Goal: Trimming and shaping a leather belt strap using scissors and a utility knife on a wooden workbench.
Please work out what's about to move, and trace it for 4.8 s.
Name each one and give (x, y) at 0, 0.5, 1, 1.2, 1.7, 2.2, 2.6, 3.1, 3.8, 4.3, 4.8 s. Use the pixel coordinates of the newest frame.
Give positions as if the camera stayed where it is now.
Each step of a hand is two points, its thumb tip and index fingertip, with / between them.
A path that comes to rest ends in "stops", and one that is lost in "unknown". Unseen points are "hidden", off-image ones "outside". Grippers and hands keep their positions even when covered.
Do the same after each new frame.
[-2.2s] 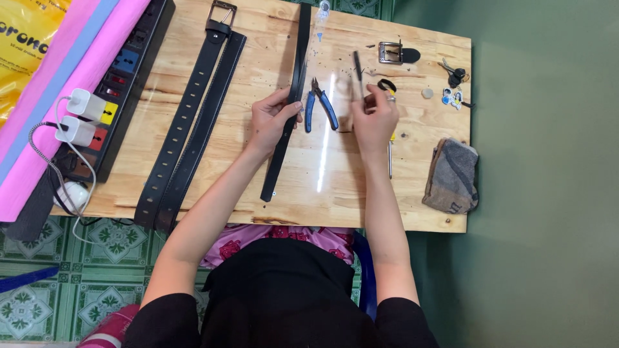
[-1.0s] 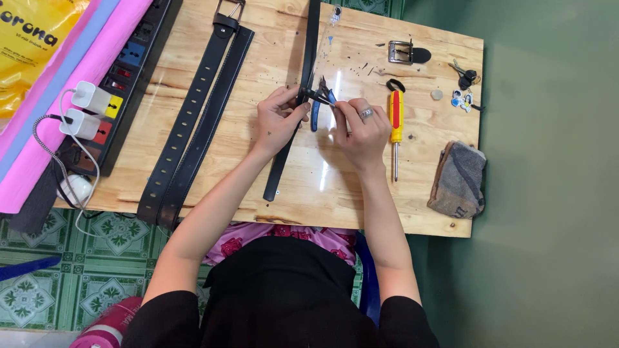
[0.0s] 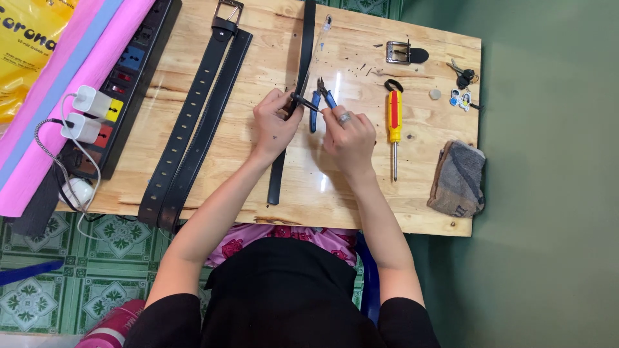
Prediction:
black leather strap without buckle: (294, 102) (296, 100) (311, 101) (306, 101) (299, 98) (307, 100) (307, 100) stops
black-handled scissors: (320, 111) (325, 110) (335, 110) (345, 105) (345, 104) (335, 115) (334, 114) (333, 113) (332, 112) (333, 112) (331, 103)
left hand: (299, 105)/(299, 86) (302, 102)/(304, 88) (320, 116)/(315, 92) (316, 111)/(311, 87) (297, 93)/(304, 83) (305, 101)/(311, 90) stops
right hand: (328, 115)/(323, 113) (328, 113)/(326, 111) (331, 110)/(327, 102) (343, 104)/(343, 94) (343, 109)/(344, 99) (329, 115)/(332, 110) (331, 114)/(332, 112) (329, 114)/(330, 113) (328, 114)/(329, 113) (329, 115)/(330, 114) (345, 108)/(340, 102)

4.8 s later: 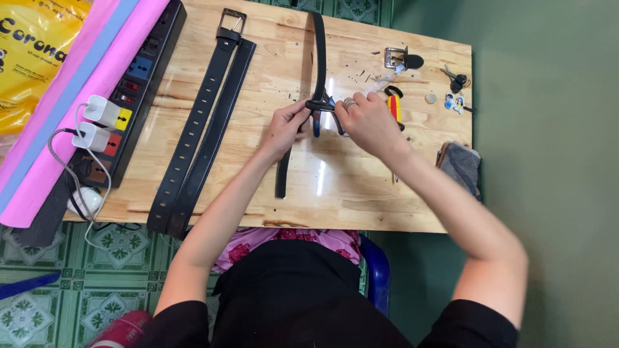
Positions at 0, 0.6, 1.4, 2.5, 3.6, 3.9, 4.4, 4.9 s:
black-handled scissors: (335, 108) (325, 101) (328, 105) (328, 108) (327, 107) (336, 120) (328, 112) (334, 122)
left hand: (309, 107)/(317, 95) (304, 105)/(314, 103) (306, 111)/(312, 100) (304, 112)/(311, 97) (303, 110)/(314, 109) (305, 109)/(312, 93) stops
right hand: (348, 113)/(343, 107) (342, 108)/(338, 105) (339, 115)/(338, 115) (344, 115)/(337, 106) (339, 113)/(338, 109) (324, 115)/(323, 120) (322, 119)/(330, 130) (332, 124)/(328, 118)

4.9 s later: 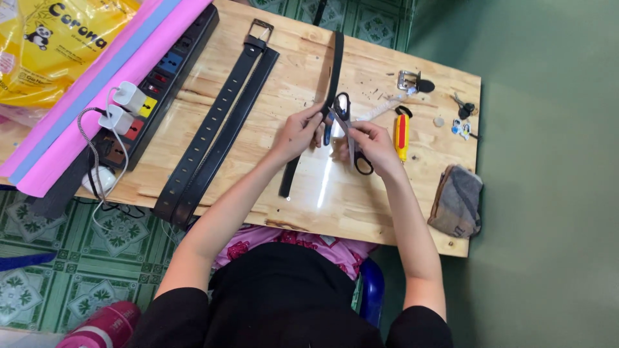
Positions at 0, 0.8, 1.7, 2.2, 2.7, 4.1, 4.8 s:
black-handled scissors: (347, 130) (352, 109) (367, 125) (367, 132) (370, 129) (371, 130) (359, 141)
left hand: (318, 114)/(329, 100) (315, 106)/(322, 95) (313, 108)/(323, 102) (323, 119)/(333, 113) (322, 118)/(333, 115) (323, 120)/(334, 115) (323, 123)/(332, 107)
right hand: (345, 132)/(342, 126) (359, 131)/(364, 113) (354, 128)/(357, 124) (359, 130)/(355, 138) (360, 129)/(356, 143) (363, 127)/(356, 136) (345, 137)/(346, 136)

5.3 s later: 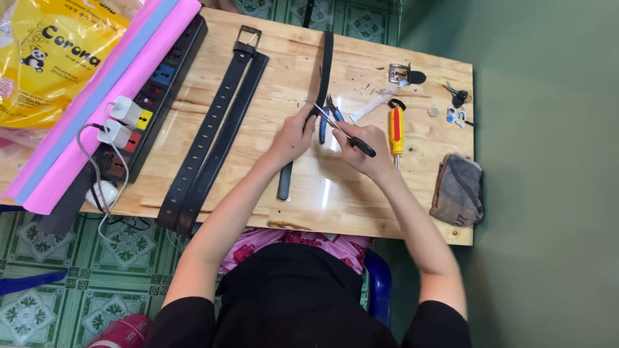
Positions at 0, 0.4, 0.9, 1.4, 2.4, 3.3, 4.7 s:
black leather strap without buckle: (316, 109) (314, 110) (308, 110) (305, 110) (308, 112) (309, 113) (300, 115)
black-handled scissors: (344, 132) (343, 121) (335, 121) (333, 123) (347, 132) (345, 132) (351, 132)
left hand: (313, 118)/(316, 120) (311, 118)/(317, 110) (305, 117)/(313, 105) (304, 114)/(308, 103) (307, 116)/(315, 116) (309, 112)/(317, 117) (300, 110)/(308, 121)
right hand: (338, 131)/(335, 128) (337, 110)/(339, 148) (332, 122)/(332, 143) (329, 122)/(334, 139) (345, 128)/(327, 128) (345, 129)/(330, 139) (351, 126)/(334, 125)

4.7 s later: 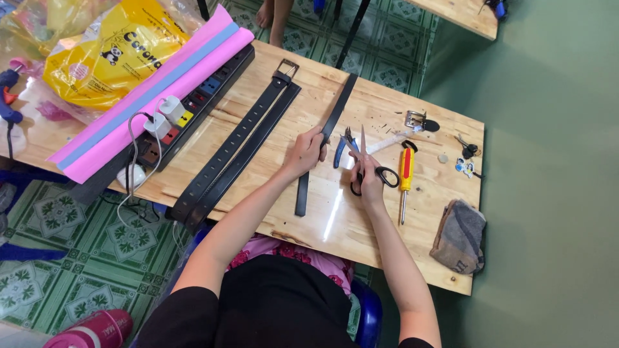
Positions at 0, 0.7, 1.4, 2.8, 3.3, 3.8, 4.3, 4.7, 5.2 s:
black-handled scissors: (366, 162) (360, 164) (360, 164) (371, 150) stops
left hand: (322, 135)/(328, 146) (332, 141)/(327, 129) (331, 134)/(327, 126) (338, 156)/(338, 130) (333, 152)/(334, 128) (329, 132)/(331, 129) stops
right hand: (366, 156)/(350, 154) (351, 165)/(346, 157) (350, 165)/(345, 158) (357, 163)/(362, 140) (357, 164)/(361, 142) (361, 161)/(362, 142) (362, 159)/(367, 141) (363, 159)/(367, 140) (356, 164)/(369, 138)

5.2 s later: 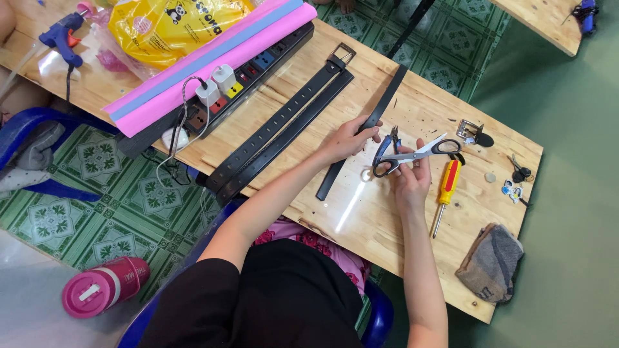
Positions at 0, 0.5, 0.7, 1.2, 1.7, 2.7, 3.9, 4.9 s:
right hand: (400, 166)/(419, 141) (420, 164)/(429, 146) (412, 167)/(423, 150) (412, 172)/(409, 158) (412, 172)/(420, 150) (417, 173)/(425, 149) (407, 172)/(417, 149) (400, 171)/(409, 149)

